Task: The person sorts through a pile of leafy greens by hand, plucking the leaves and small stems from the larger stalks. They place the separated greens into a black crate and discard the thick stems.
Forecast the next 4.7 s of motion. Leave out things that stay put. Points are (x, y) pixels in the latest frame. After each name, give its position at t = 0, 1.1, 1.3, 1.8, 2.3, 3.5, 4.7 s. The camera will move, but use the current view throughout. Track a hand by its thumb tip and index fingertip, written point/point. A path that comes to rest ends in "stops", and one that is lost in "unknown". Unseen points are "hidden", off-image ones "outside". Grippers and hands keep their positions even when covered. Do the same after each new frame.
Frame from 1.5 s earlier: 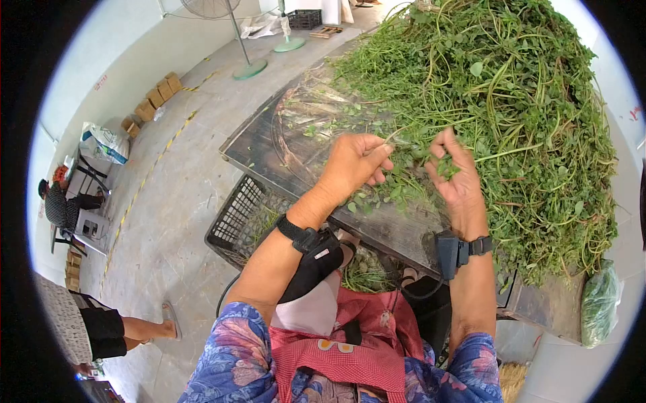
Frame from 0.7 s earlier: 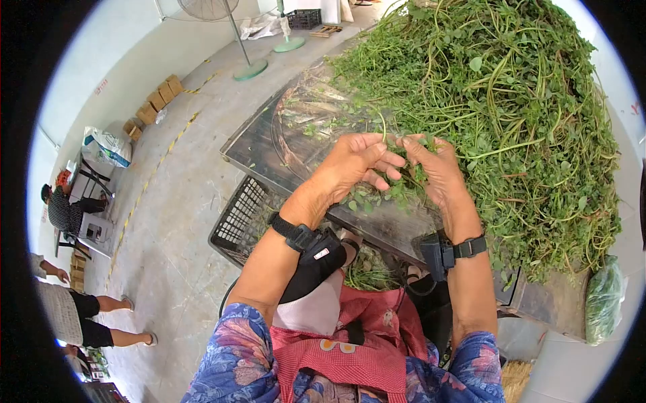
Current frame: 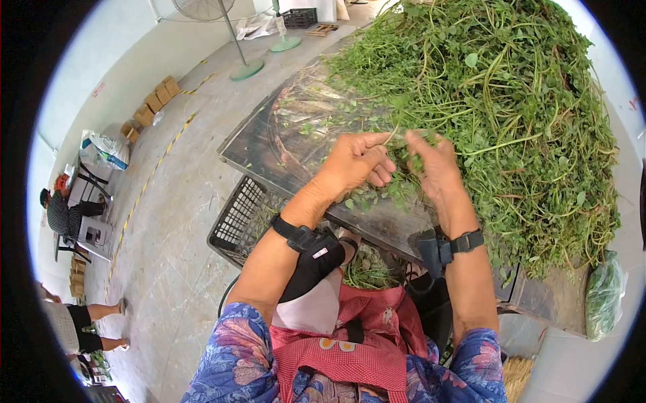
thin leafy sprig: (391, 137) (405, 145) (410, 149) (399, 140) (404, 141) (398, 139) hidden
handful of plucked leaves: (422, 151) (430, 150) (428, 151) (431, 151) (431, 141) (430, 140) (506, 161)
left hand: (385, 151)/(389, 135) (393, 158)/(403, 143) (404, 154)/(410, 154) (399, 143)/(399, 149) (398, 145)/(397, 153) (390, 145)/(385, 146) (342, 115)/(335, 114)
right hand: (409, 132)/(409, 137) (423, 127)/(419, 126) (419, 130)/(418, 130) (437, 121)/(427, 127) (410, 137)/(418, 136) (411, 134)/(405, 133) (516, 132)/(509, 131)

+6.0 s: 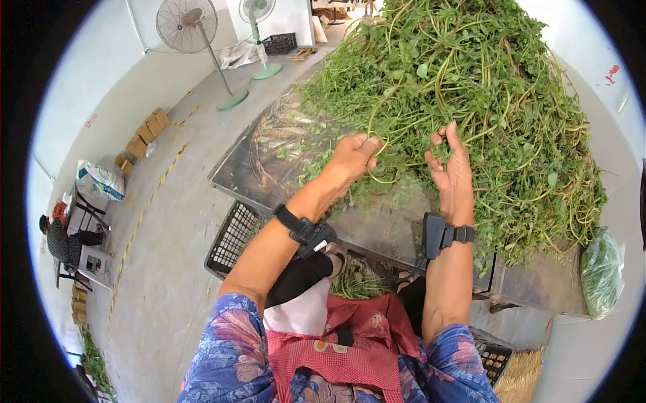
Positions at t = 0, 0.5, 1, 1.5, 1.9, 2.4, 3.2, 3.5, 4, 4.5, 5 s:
handful of plucked leaves: (441, 151) (412, 163) (422, 161) (409, 175) (422, 184) (434, 176) (400, 169) (406, 170) (414, 188) (482, 209) (547, 338)
long green stalk with brown end: (378, 151) (362, 167) (357, 176) (359, 177) (352, 170) (355, 174) (353, 176) (356, 181) (363, 173) (344, 161) (352, 155)
left hand: (379, 141)/(383, 150) (359, 148)/(370, 153) (355, 156)/(366, 161) (349, 154)/(359, 156) (340, 150)/(348, 153) (355, 161)/(365, 163) (353, 172)/(361, 180) (355, 176)/(362, 182) (352, 160)/(376, 167) (352, 156)/(362, 156) (362, 153)/(373, 145)
right hand: (455, 122)/(444, 131) (401, 133)/(401, 139) (410, 130)/(411, 134) (388, 183)/(392, 180) (405, 194)/(409, 195) (435, 146)/(431, 154) (394, 172)/(388, 161) (411, 174)/(403, 161) (406, 196)/(404, 184) (479, 174)/(474, 175) (558, 324)/(555, 323)

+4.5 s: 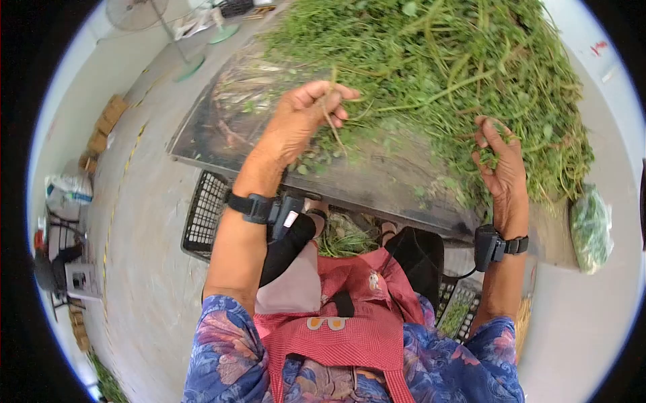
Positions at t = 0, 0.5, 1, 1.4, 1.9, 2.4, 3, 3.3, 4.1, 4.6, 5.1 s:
handful of plucked leaves: (489, 157) (546, 290) hidden hidden hidden hidden hidden hidden hidden hidden hidden
long green stalk with brown end: (329, 104) (357, 107) (355, 101) (315, 110) (322, 110) (346, 88) (364, 96) (348, 108) (374, 108) (385, 135) (385, 135)
curved green stem: hidden hidden hidden hidden hidden hidden hidden hidden (317, 57) (313, 80) (332, 89)
left hand: (340, 97)/(350, 97) (351, 92)/(362, 85) (364, 106)/(363, 109) (310, 90)/(297, 107) (340, 101)/(314, 99) (333, 100)/(315, 73) (336, 78)/(365, 92) (352, 92)/(357, 93) (310, 67)/(325, 71) (292, 61)/(335, 76) (304, 61)/(355, 96)
right hand: (486, 119)/(478, 120) (556, 277)/(552, 275) (543, 230)/(543, 221) (403, 121)/(397, 117) (349, 56)/(339, 81) (343, 45)/(336, 60) (371, 61)/(361, 62) (364, 67)/(343, 83) (394, 80)/(382, 94) (408, 66)/(409, 65) (343, 87)/(340, 86)

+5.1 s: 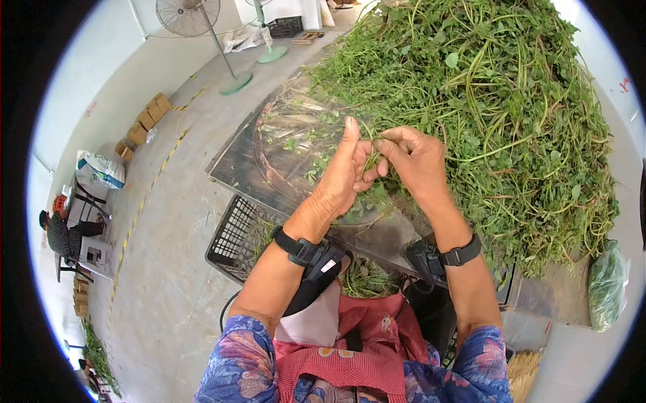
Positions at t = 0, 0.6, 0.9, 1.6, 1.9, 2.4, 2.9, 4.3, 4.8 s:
curved green stem: (370, 146) (375, 140) (368, 122) (388, 165) (334, 111) (386, 137) (400, 144) (368, 159) (383, 160)
left hand: (346, 117)/(392, 154) (377, 147)/(382, 152) (364, 136)/(372, 144) (358, 126)/(382, 136) (338, 121)/(357, 127) (380, 146)/(387, 164) (385, 150)/(388, 146) (375, 147)/(381, 160) (381, 165)/(389, 170)
right hand: (382, 144)/(379, 143) (455, 121)/(447, 118) (403, 145)/(384, 166) (423, 137)/(409, 150) (486, 120)/(468, 127) (387, 155)/(385, 169) (387, 156)/(384, 161) (394, 149)/(389, 139) (404, 156)/(400, 149)

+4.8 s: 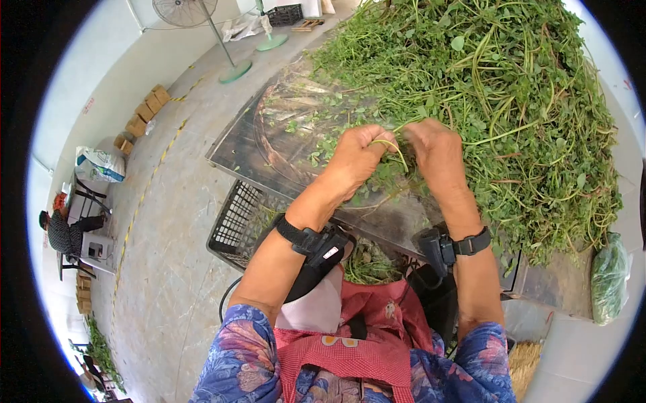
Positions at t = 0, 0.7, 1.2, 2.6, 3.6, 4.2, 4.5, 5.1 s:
long green stalk with brown end: (396, 193) (396, 193) (396, 193) (396, 193) (419, 183) (399, 166) (367, 156) (392, 165)
curved green stem: (390, 140) (384, 135) (392, 133) (384, 133) (343, 163) hidden hidden hidden
left hand: (387, 146)/(396, 150) (385, 133)/(386, 149) (387, 135)/(392, 152) (388, 131)/(390, 146) (345, 103)/(350, 129) (404, 116)/(410, 130) (376, 104)/(387, 112) (394, 120)/(400, 134)
right hand: (411, 137)/(407, 129) (423, 120)/(420, 115) (406, 138)/(405, 121) (432, 116)/(428, 119) (447, 149)/(453, 156) (407, 138)/(406, 143) (406, 138)/(398, 137) (402, 133)/(402, 129)

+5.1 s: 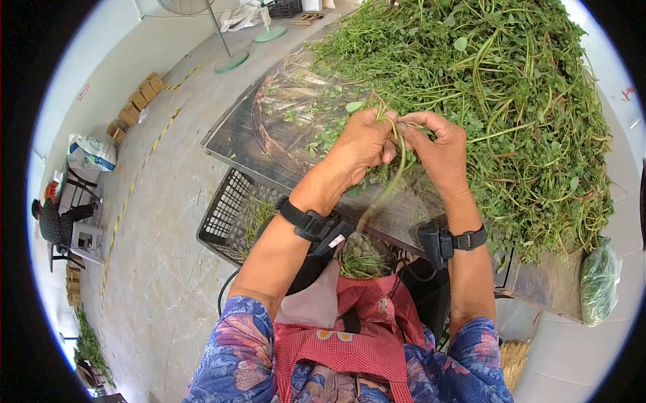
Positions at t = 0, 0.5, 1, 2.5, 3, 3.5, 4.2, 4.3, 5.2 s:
long green stalk with brown end: (402, 153) (392, 152) (389, 152) (381, 137) (366, 143) (359, 134) (336, 127) (335, 127) (390, 123)
small bunch of plucked leaves: hidden (447, 145) (415, 143) (412, 169) hidden hidden (417, 225) hidden hidden
left hand: (396, 113)/(402, 128) (390, 108)/(396, 122) (378, 104)/(386, 118) (358, 89)/(367, 95) (372, 102)/(377, 103) (371, 103)/(378, 108) (381, 114)/(396, 128) (383, 116)/(397, 133) (400, 125)/(406, 151)
right hand: (404, 126)/(404, 122) (447, 112)/(438, 108) (387, 137)/(391, 146) (390, 147)/(381, 154) (395, 159)/(388, 166) (398, 146)/(395, 160) (394, 218)/(395, 215) (402, 211)/(401, 200) (416, 130)/(423, 137)

